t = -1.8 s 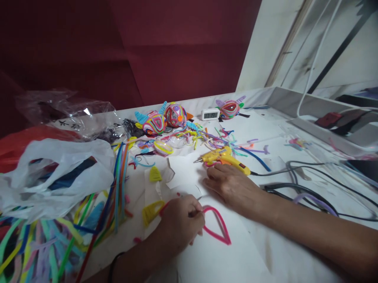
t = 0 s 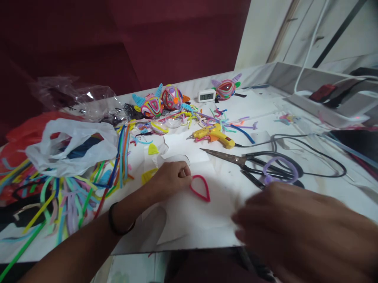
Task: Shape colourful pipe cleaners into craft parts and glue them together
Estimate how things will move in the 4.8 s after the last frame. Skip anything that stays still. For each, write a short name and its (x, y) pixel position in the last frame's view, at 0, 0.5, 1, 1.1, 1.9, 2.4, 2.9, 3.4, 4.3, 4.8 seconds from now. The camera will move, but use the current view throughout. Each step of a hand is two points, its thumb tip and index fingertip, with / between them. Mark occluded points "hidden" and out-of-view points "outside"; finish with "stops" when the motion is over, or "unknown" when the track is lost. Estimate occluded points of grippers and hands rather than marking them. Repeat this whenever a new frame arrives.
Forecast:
pink pipe cleaner teardrop loop: (200, 188) (196, 187) (199, 194) (198, 197) (202, 196) stops
pink pipe cleaner teardrop loop: hidden (163, 170) (163, 170) (163, 170) (165, 173) (178, 200) stops
left hand: (190, 179)/(189, 180) (188, 236)/(187, 192) (188, 229)/(185, 191) (181, 207)/(180, 186) (165, 164)/(170, 164) (169, 191)/(179, 179) (177, 210)/(177, 188) (178, 212)/(178, 192) (178, 211)/(181, 196) (177, 208)/(181, 195)
right hand: (260, 247)/(231, 233) (219, 215)/(203, 207) (220, 222)/(198, 211) (223, 223)/(200, 213) (238, 216)/(218, 207) (231, 217)/(213, 207) (195, 240)/(181, 229) (187, 239)/(179, 228) (182, 241)/(180, 225) (182, 241)/(180, 225)

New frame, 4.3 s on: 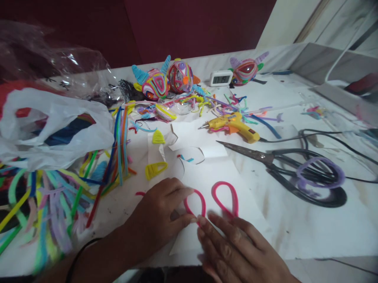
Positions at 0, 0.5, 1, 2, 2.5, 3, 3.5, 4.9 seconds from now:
pink pipe cleaner teardrop loop: (196, 205) (196, 205) (196, 207) (197, 197) (202, 210) (202, 210) (202, 210) (204, 208)
left hand: (195, 216)/(197, 198) (194, 213)/(198, 197) (193, 215)/(196, 195) (233, 250)/(231, 217) (219, 193)/(226, 188) (223, 196)/(227, 192) (223, 196)/(226, 192) (209, 221)/(205, 201)
right hand: (204, 256)/(198, 233) (204, 256)/(198, 234) (225, 266)/(212, 253) (261, 251)/(245, 233) (247, 228)/(243, 202) (244, 225)/(237, 208) (243, 237)/(237, 221) (263, 242)/(240, 228)

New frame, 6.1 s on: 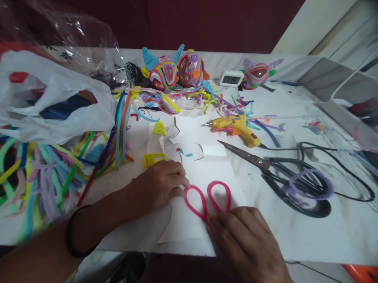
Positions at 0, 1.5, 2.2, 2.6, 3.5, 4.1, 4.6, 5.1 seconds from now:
pink pipe cleaner teardrop loop: (220, 197) (220, 197) (217, 199) (219, 187) stops
pink pipe cleaner teardrop loop: (196, 202) (198, 204) (200, 205) (200, 192) stops
yellow hot glue gun: (235, 127) (235, 127) (235, 127) (235, 127) (235, 127) (235, 127) (227, 120) (235, 112)
left hand: (188, 190)/(188, 189) (184, 190)/(188, 189) (199, 214)/(195, 188) (195, 199)/(194, 181) (188, 164)/(199, 163) (220, 207)/(227, 202) (221, 197)/(222, 190) (219, 195)/(221, 185)
right hand: (216, 228)/(207, 223) (221, 232)/(213, 223) (232, 216)/(223, 195) (251, 208)/(239, 192) (255, 160)/(237, 155) (240, 149)/(236, 145) (249, 129)/(247, 132) (249, 124)/(252, 131)

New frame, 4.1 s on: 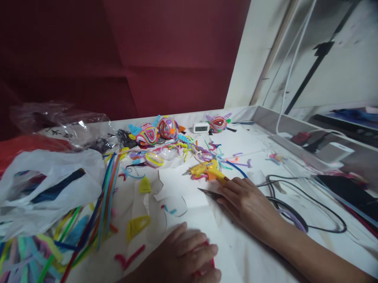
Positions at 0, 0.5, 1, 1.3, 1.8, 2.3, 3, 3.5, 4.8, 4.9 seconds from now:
yellow hot glue gun: (208, 170) (205, 169) (210, 161) (216, 158) (219, 154) (224, 147) (225, 145) (223, 149) (216, 156) (216, 156)
small yellow pipe cleaner piece: hidden hidden hidden hidden hidden (201, 161) (196, 156) (181, 157) (185, 165) (186, 165)
left hand: (211, 282)/(217, 271) (210, 266)/(212, 253) (208, 264)/(210, 247) (206, 266)/(207, 239) (195, 189)/(199, 198) (200, 163)/(201, 159) (196, 160)/(196, 157) (181, 159)/(178, 162) (189, 166)/(187, 166) (189, 166)/(187, 166)
right hand: (219, 198)/(216, 194) (223, 177)/(223, 178) (222, 171)/(227, 176) (228, 168)/(234, 174) (231, 166)/(237, 172) (234, 161)/(241, 168) (235, 158)/(243, 165) (233, 163)/(240, 168) (227, 171)/(233, 175) (227, 170)/(234, 174)

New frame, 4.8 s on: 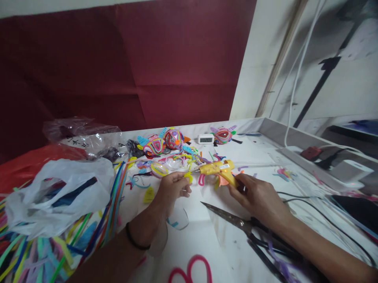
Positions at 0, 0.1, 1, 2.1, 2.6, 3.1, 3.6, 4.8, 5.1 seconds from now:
yellow hot glue gun: (219, 169) (220, 169) (220, 168) hidden (215, 183) stops
small yellow pipe cleaner piece: (188, 178) (189, 178) (186, 178) (194, 192) (196, 198) (198, 205) (200, 203) (199, 209) (199, 211)
left hand: (192, 179)/(190, 178) (192, 179)/(190, 178) (189, 179)/(187, 178) (196, 196)/(190, 196) (198, 201)/(192, 202) (194, 199)/(194, 201) (196, 200)/(198, 201) (192, 208)/(199, 213) (192, 211)/(201, 220)
right hand: (230, 186)/(237, 190) (230, 185)/(238, 189) (230, 184)/(238, 189) (206, 191)/(205, 192) (194, 211)/(203, 212) (194, 215)/(205, 218) (201, 211)/(209, 214) (199, 220)/(201, 215) (198, 221)/(202, 217)

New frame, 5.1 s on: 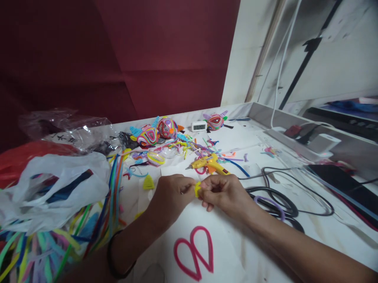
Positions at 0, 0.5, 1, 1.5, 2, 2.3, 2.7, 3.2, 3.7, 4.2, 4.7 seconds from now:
small yellow pipe cleaner piece: (197, 189) (197, 186) (194, 184) (199, 200) (202, 208) (202, 211) (203, 213) (199, 203) (196, 197) (196, 193) (196, 193)
left hand: (190, 190)/(199, 196) (192, 184)/(196, 185) (194, 187)/(193, 188) (194, 199)/(195, 206) (197, 206)/(192, 216) (198, 207)/(194, 218) (200, 209)/(196, 220) (200, 201)/(196, 209) (196, 195)/(194, 204) (199, 195)/(194, 199) (198, 194)/(194, 200)
right hand: (197, 197)/(200, 193) (196, 191)/(202, 188) (200, 185)/(199, 181) (205, 193)/(207, 194) (208, 203)/(206, 205) (209, 207)/(207, 208) (211, 210)/(208, 211) (205, 202)/(206, 204) (197, 192)/(202, 197) (197, 190)/(200, 194) (196, 189)/(199, 194)

